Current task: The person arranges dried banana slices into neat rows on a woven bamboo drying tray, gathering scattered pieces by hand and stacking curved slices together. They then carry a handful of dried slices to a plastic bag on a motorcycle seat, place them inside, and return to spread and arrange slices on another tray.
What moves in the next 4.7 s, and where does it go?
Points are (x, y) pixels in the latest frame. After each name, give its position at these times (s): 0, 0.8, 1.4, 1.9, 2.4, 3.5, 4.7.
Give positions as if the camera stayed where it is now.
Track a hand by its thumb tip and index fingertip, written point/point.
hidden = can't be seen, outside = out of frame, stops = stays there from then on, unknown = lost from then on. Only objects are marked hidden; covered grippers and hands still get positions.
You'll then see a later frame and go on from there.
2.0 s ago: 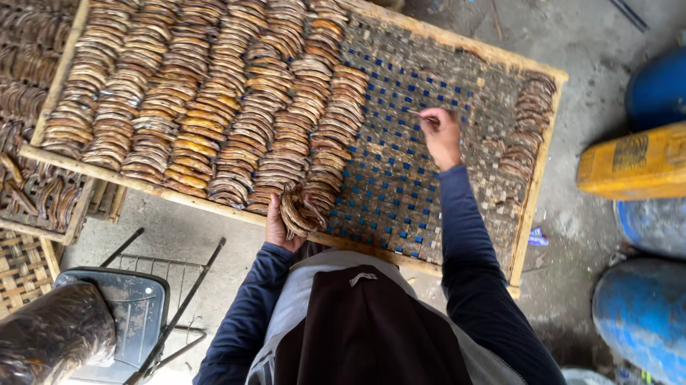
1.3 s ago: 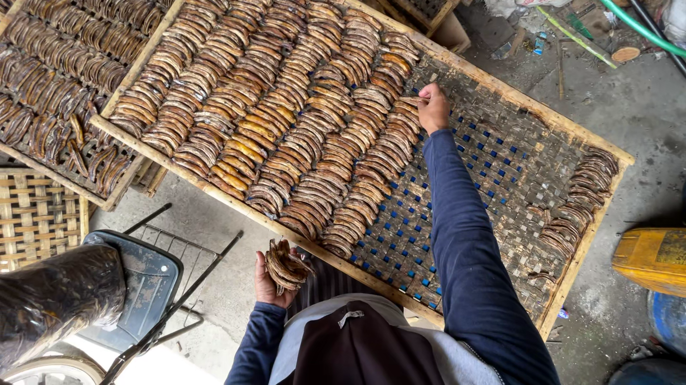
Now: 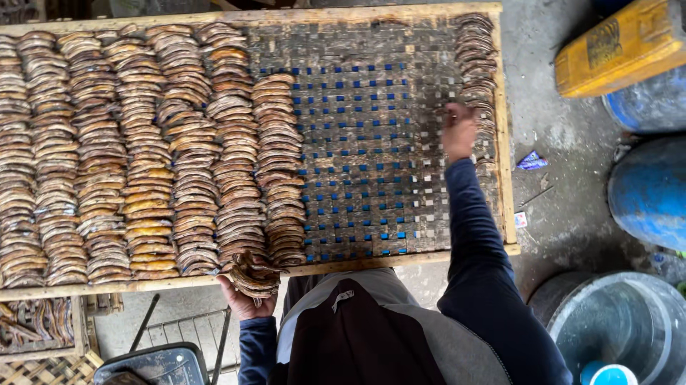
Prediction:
bundle of dried banana slices: (253, 277) (255, 266) (253, 267) (250, 273) (247, 288) (244, 285) (241, 286)
small stack of golden banana slices: hidden hidden (494, 125) (437, 100) (246, 65) (261, 62) (266, 60)
left hand: (215, 278)/(246, 252) (215, 265)/(241, 241) (214, 265)/(243, 241) (213, 272)/(242, 247) (209, 296)/(234, 268) (204, 295)/(230, 269) (202, 290)/(229, 264)
right hand: (449, 108)/(448, 100) (454, 118)/(469, 111) (499, 129)/(502, 124) (448, 103)/(453, 96) (254, 56)/(246, 49) (267, 43)/(261, 36) (455, 78)/(463, 63)

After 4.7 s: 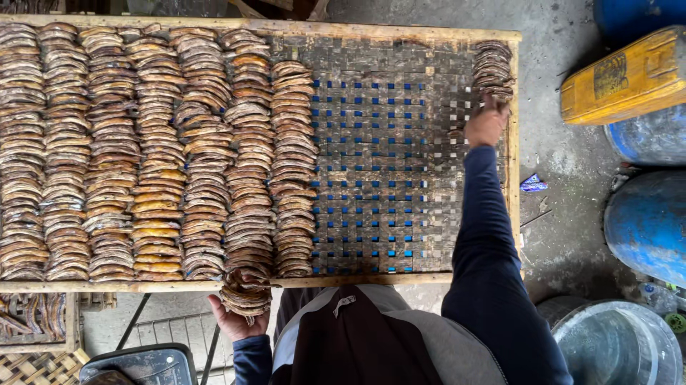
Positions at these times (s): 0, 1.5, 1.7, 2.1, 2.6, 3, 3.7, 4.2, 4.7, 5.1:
bundle of dried banana slices: (245, 294) (288, 259) (301, 220) (286, 261) (268, 296) (272, 291) (275, 289) (270, 292) (269, 282) (268, 279)
bunch of dark banana slices: (492, 65) (492, 65) (492, 65) (492, 65) (483, 65) (484, 73) (484, 81) (494, 95) (483, 114) (458, 133)
left hand: (207, 296)/(235, 270) (243, 262)/(282, 233) (288, 221)/(308, 207) (271, 253)/(274, 240) (248, 290)/(255, 278) (252, 284)/(261, 273) (256, 281)/(265, 273) (249, 283)/(259, 273) (247, 274)/(259, 265) (246, 271)/(257, 261)
right hand: (472, 103)/(481, 89) (430, 136)/(430, 135) (314, 231)/(308, 222) (437, 87)/(444, 68) (468, 70)/(497, 39) (469, 82)/(489, 54) (471, 98)/(482, 70) (478, 110)/(484, 99) (472, 124)/(478, 112) (445, 143)/(454, 127)

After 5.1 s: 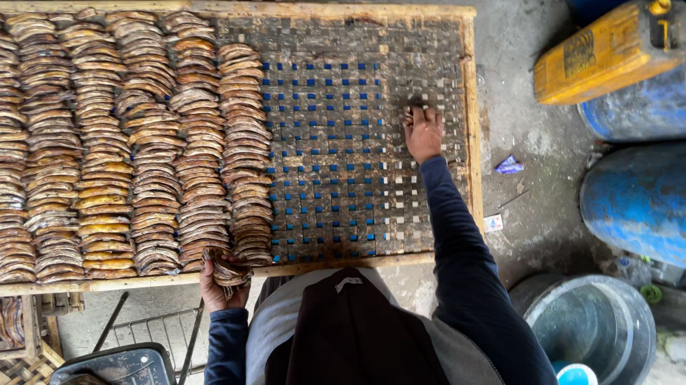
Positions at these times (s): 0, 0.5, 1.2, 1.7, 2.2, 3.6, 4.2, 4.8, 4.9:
bundle of dried banana slices: (229, 269) (221, 267) (227, 283) (217, 286) (175, 280) outside outside hidden hidden
bunch of dark banana slices: (419, 113) (458, 161) (471, 63) (455, 73) (181, 268) hidden hidden hidden hidden
clear plastic bag of dried slices: (80, 380) (80, 380) (80, 380) (80, 380) (80, 380) outside outside outside outside
left hand: (205, 263)/(217, 252) (198, 258)/(209, 247) (202, 276)/(210, 264) (194, 281)/(202, 269) (142, 288)/(166, 266) outside outside outside outside
right hand: (407, 125)/(415, 108) (453, 176)/(449, 158) (467, 62)/(469, 52) (439, 63)/(443, 68) (183, 262)/(178, 255) outside outside outside outside

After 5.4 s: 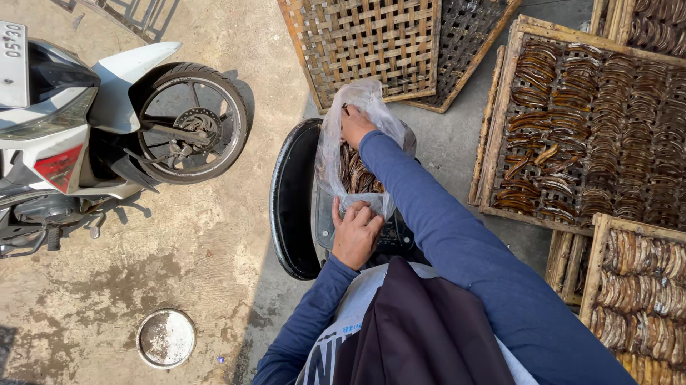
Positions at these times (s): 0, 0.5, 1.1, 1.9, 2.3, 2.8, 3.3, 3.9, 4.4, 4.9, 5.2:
clear plastic bag of dried slices: (358, 152) (358, 152) (350, 145) (343, 155) (337, 155) (331, 143) (467, 134) stops
left hand: (379, 227)/(380, 221) (383, 221)/(369, 201) (362, 161)/(355, 149) (369, 144)/(363, 126) (365, 143)/(354, 123) (338, 132)/(337, 122) (500, 247)/(505, 239) (558, 271)/(568, 259) (556, 186)/(563, 167) (587, 108)/(594, 84) (613, 80)/(629, 47)
right hand: (339, 129)/(336, 107) (382, 116)/(369, 91) (441, 148)/(442, 138) (385, 169)/(383, 160) (394, 176)/(398, 165) (474, 269)/(472, 257) (546, 329)/(546, 316) (575, 362)/(578, 347) (656, 298)/(659, 283) (652, 150)/(657, 138) (651, 108)/(663, 91)

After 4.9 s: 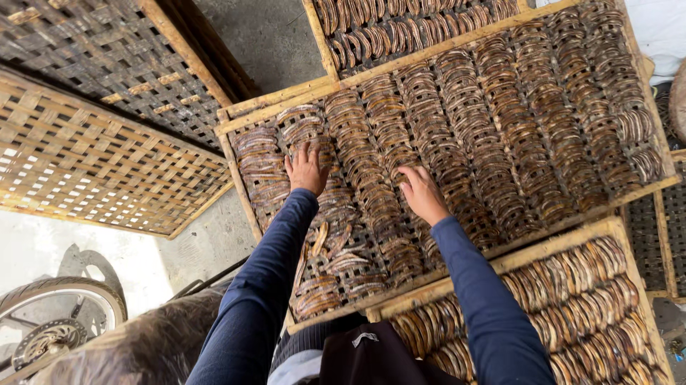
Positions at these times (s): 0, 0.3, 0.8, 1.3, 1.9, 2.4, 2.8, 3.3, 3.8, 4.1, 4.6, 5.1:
handful of brown banana slices: (345, 118) (345, 118) (338, 113) (350, 137) (365, 168) (371, 186) (380, 204) (389, 227) (395, 247) (398, 256) (398, 260) (393, 254)
handful of golden-brown banana slices: (381, 104) (381, 104) (380, 98) (398, 135) (403, 175) (406, 192) (408, 202) (412, 220) (415, 233) (417, 243) (418, 240) (421, 226)
left hand: (329, 167)/(318, 142) (340, 121)/(327, 87) (347, 122)/(345, 107) (354, 143)/(354, 130) (366, 177)/(365, 161) (373, 194)/(370, 173) (389, 211)/(381, 192) (395, 240)/(389, 209) (400, 260)/(401, 234) (405, 274)/(402, 240) (401, 267)/(413, 259) (398, 259)/(396, 236)
right hand: (402, 184)/(401, 169) (389, 130)/(387, 110) (371, 106)/(374, 72) (398, 144)/(390, 121) (413, 176)/(400, 163) (426, 194)/(409, 182) (427, 209)/(412, 187) (433, 219)/(417, 206) (424, 226)/(415, 212) (426, 235)/(422, 229) (427, 238)/(425, 229) (429, 242)/(430, 228)

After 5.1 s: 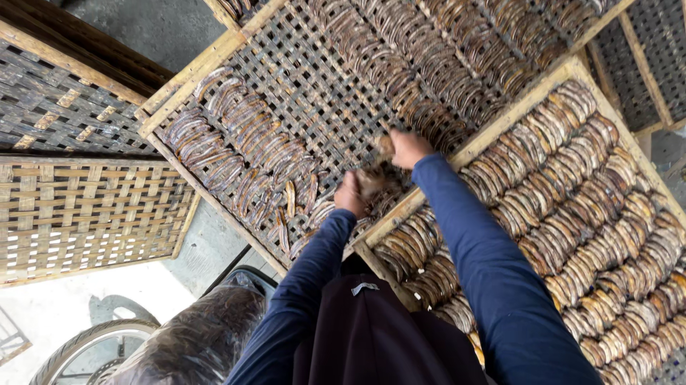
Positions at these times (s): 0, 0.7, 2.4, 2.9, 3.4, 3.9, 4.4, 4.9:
handful of brown banana slices: (368, 184) (401, 243) hidden hidden hidden hidden hidden hidden
handful of golden-brown banana slices: (387, 148) (445, 254) hidden hidden hidden hidden hidden hidden
woven bamboo tray of dark slices: (381, 75) (381, 75) (381, 75) (381, 75) (352, 84) (371, 62) (373, 73) (365, 88)
left hand: (372, 186)/(362, 166) (409, 257)/(407, 226) (488, 337)/(496, 327) (375, 297)/(373, 290) (287, 270)/(269, 272) (241, 235)/(257, 238) (236, 227)/(252, 238) (214, 224)/(228, 236)
right hand: (396, 158)/(392, 144) (436, 266)/(433, 245) unknown

